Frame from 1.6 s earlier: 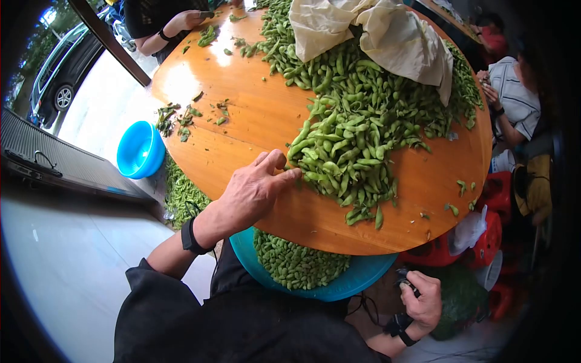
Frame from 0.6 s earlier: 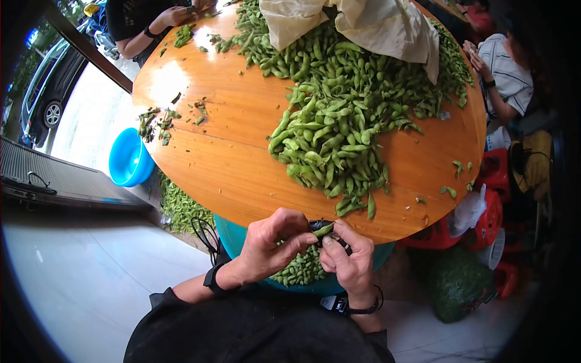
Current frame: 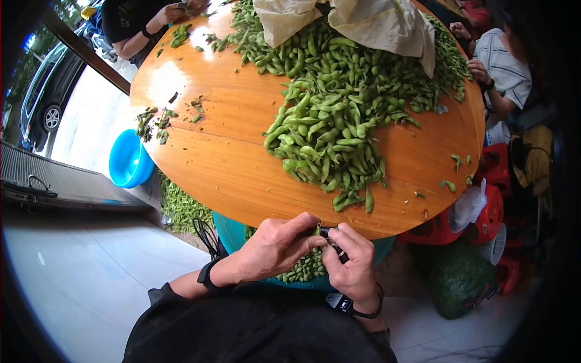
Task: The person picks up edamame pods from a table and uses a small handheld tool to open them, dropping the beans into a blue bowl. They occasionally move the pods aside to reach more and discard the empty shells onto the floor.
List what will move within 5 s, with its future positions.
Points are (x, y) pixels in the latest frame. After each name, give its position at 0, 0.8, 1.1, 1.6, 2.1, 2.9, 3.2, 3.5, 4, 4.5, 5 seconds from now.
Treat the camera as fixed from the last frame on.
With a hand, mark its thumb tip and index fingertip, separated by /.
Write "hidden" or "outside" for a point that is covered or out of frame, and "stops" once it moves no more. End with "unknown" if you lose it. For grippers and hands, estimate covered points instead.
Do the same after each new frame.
small black shelling tool: (333, 240) (329, 226) (338, 232) (339, 232) (327, 239) (348, 231) (421, 266) (411, 249) (321, 235) (327, 237) (340, 228)
green edamame pod: (318, 231) (313, 224) (321, 232) (313, 225) (303, 237) (333, 230) (389, 281) hidden hidden hidden hidden
short green edamame pod: hidden hidden hidden hidden hidden hidden hidden (280, 163) (280, 187) (298, 211) (318, 238)
left hand: (319, 242)/(317, 228) (304, 225)/(321, 217) (314, 233)/(320, 224) (312, 228)/(317, 233) (307, 228)/(310, 234) (310, 239)/(317, 237) (286, 240)/(302, 225) (269, 188)/(292, 167) (276, 193)/(277, 183) (277, 200)/(285, 183) (316, 244)/(324, 232)
right hand: (323, 246)/(325, 237) (322, 236)/(325, 228) (330, 243)/(333, 229) (323, 243)/(331, 221) (314, 248)/(319, 234) (335, 244)/(337, 227) (415, 275)/(420, 264) (405, 253)/(410, 246) (313, 244)/(318, 232) (320, 244)/(323, 232) (333, 233)/(328, 221)

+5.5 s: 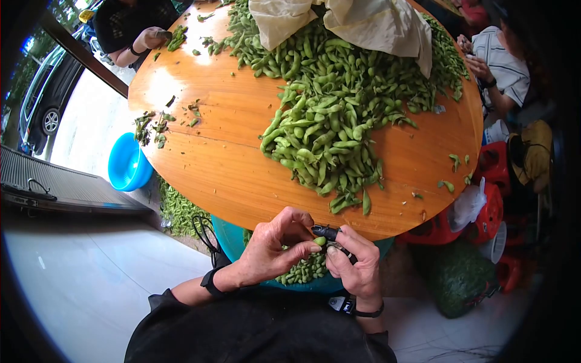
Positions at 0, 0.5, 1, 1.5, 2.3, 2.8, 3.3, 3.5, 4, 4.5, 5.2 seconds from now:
small black shelling tool: (333, 240) (330, 245) (333, 243) (326, 240) (338, 235) (338, 241) (336, 238) (335, 236) (338, 241) (323, 223) (327, 237)
short green edamame pod: (320, 241) (322, 254) (322, 244) (322, 243) (322, 242) (320, 246) (319, 252) (318, 251) hidden hidden (308, 251)
left hand: (318, 247)/(309, 228) (317, 253)/(317, 236) (319, 247)/(314, 229) (320, 245)/(304, 232) (316, 243)/(324, 239) (313, 236)/(315, 245) (317, 238)/(313, 251) (315, 240)/(313, 252) (317, 237)/(320, 243) (311, 233)/(311, 224) (300, 243)/(306, 243)
right hand: (329, 251)/(325, 243) (330, 255)/(321, 249) (330, 254)/(325, 246) (329, 250)/(326, 239) (322, 246)/(328, 230) (321, 248)/(329, 232) (323, 250)/(324, 237) (323, 247)/(322, 233) (327, 247)/(331, 226) (322, 235)/(321, 217) (316, 251)/(312, 224)

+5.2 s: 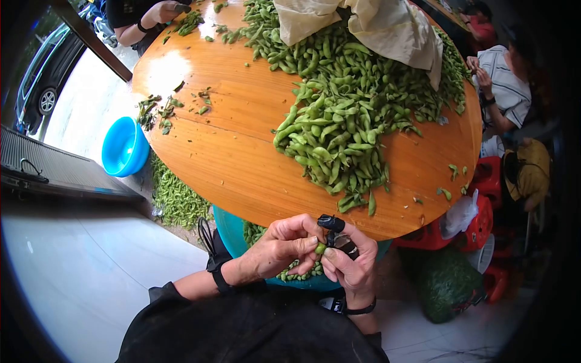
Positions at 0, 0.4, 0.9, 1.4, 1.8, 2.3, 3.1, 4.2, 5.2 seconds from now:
small black shelling tool: (338, 235) (339, 235) (344, 238) (365, 245) (418, 262) (364, 228) (351, 222) (352, 245) (347, 224)
short green edamame pod: (320, 249) (327, 252) (324, 240) (348, 256) hidden hidden hidden hidden hidden
green edamame pod: hidden hidden hidden (347, 205) (350, 212) (353, 222) (347, 222) (337, 236) (331, 223)
left hand: (312, 240)/(317, 241) (319, 250)/(324, 249) (318, 242)/(327, 229) (320, 256)/(330, 249) (339, 224)/(356, 207) (339, 224)/(340, 217) (333, 221)/(330, 220) (342, 248)/(332, 237) (320, 233)/(339, 217)
right hand: (327, 249)/(324, 222) (337, 249)/(328, 225) (331, 244)/(334, 217) (355, 259)/(354, 237) (410, 269)/(416, 260) (360, 234)/(355, 224) (345, 231)/(340, 216) (339, 251)/(340, 242) (342, 234)/(346, 226)

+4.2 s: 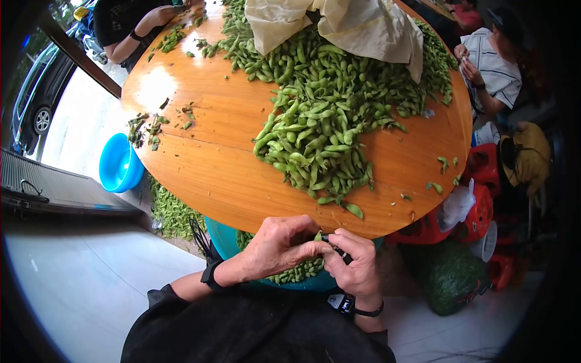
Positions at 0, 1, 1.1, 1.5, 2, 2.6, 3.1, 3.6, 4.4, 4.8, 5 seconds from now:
small black shelling tool: (336, 246) (328, 225) (328, 226) (328, 226) (338, 232) (335, 239) (386, 268) (378, 244) (336, 232) stops
green edamame pod: (320, 238) (313, 226) (313, 224) (315, 225) (320, 233) (320, 235) (374, 275) (365, 248) hidden hidden hidden
green edamame pod: (327, 200) (327, 200) (327, 200) (327, 200) (327, 200) (327, 200) (327, 200) (328, 213) (330, 233) stops
left hand: (325, 250)/(315, 239) (303, 236)/(322, 219) (308, 232)/(323, 218) (310, 230)/(327, 220) (310, 229)/(313, 230) (323, 237)/(318, 247) (315, 280)/(322, 276) (319, 211)/(327, 198) (320, 237)/(316, 234) (319, 243)/(313, 235) (322, 237)/(316, 231)
right hand: (323, 252)/(323, 243) (324, 235)/(327, 227) (323, 235)/(326, 228) (324, 235)/(326, 228) (329, 238)/(327, 236) (324, 239)/(331, 230) (378, 274)/(380, 269) (374, 251)/(376, 241) (332, 244)/(327, 239) (332, 245)/(326, 238) (337, 251)/(331, 239)

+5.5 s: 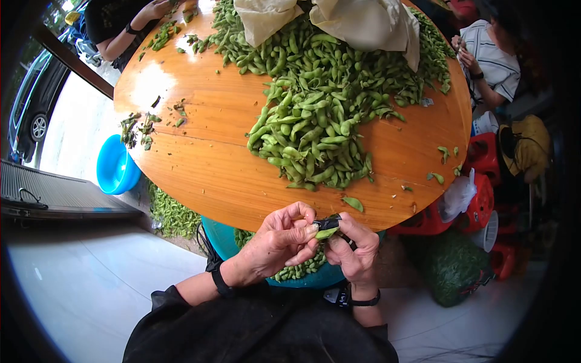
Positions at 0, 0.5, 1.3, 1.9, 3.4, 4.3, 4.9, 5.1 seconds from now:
small black shelling tool: (334, 228) (341, 228) (335, 227) (389, 247) (415, 248) (296, 271) (277, 262) (278, 263)
green edamame pod: (326, 233) (321, 226) (324, 233) (369, 257) hidden hidden hidden hidden
small dark green edamame pod: hidden hidden hidden (329, 219) (329, 219) (329, 219) (185, 187) (207, 205)
left hand: (314, 228)/(311, 221) (320, 233)/(315, 213) (319, 237)/(312, 246) (312, 272)/(319, 268) (315, 224)/(320, 202) (251, 166)/(250, 145) (174, 172)/(179, 163) (202, 186)/(204, 183)
right hand: (330, 238)/(328, 230) (335, 239)/(336, 230) (325, 233)/(323, 226) (378, 255)/(383, 248) (412, 250)/(412, 245) (300, 281)/(299, 273) (282, 276)/(277, 265) (284, 274)/(280, 263)

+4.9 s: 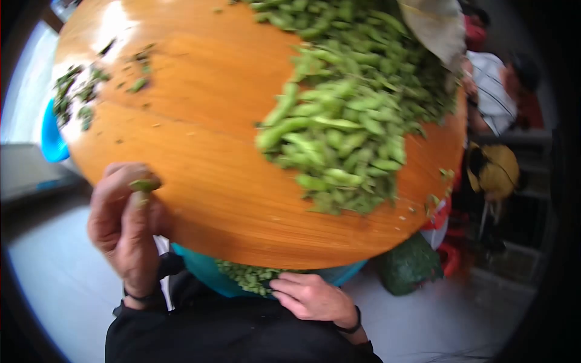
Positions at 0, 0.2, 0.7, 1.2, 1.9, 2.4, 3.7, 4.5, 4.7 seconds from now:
small black shelling tool: (271, 284) (276, 288) (341, 262) (358, 248) (365, 263) (351, 262) (352, 256) (353, 270) (354, 274)
small dark green edamame pod: (143, 185) (176, 213) (309, 241) (313, 228) (317, 230) (305, 233) hidden hidden hidden
green edamame pod: hidden hidden hidden hidden hidden hidden (337, 258) (341, 278) (347, 280)
left hand: (132, 192)/(139, 171) (188, 225)/(190, 216) (318, 268)/(314, 265) (341, 253)/(333, 247) (348, 260)/(336, 254) (335, 272)/(325, 274) (330, 260)/(329, 249) (341, 283)/(339, 283) (341, 278)/(328, 276)
right hand: (279, 299)/(272, 287) (284, 300)/(279, 289) (336, 277)/(330, 255) (347, 264)/(344, 245) (358, 269)/(362, 259) (340, 274)/(341, 264) (345, 268)/(343, 260) (345, 279)/(344, 273) (349, 280)/(356, 275)

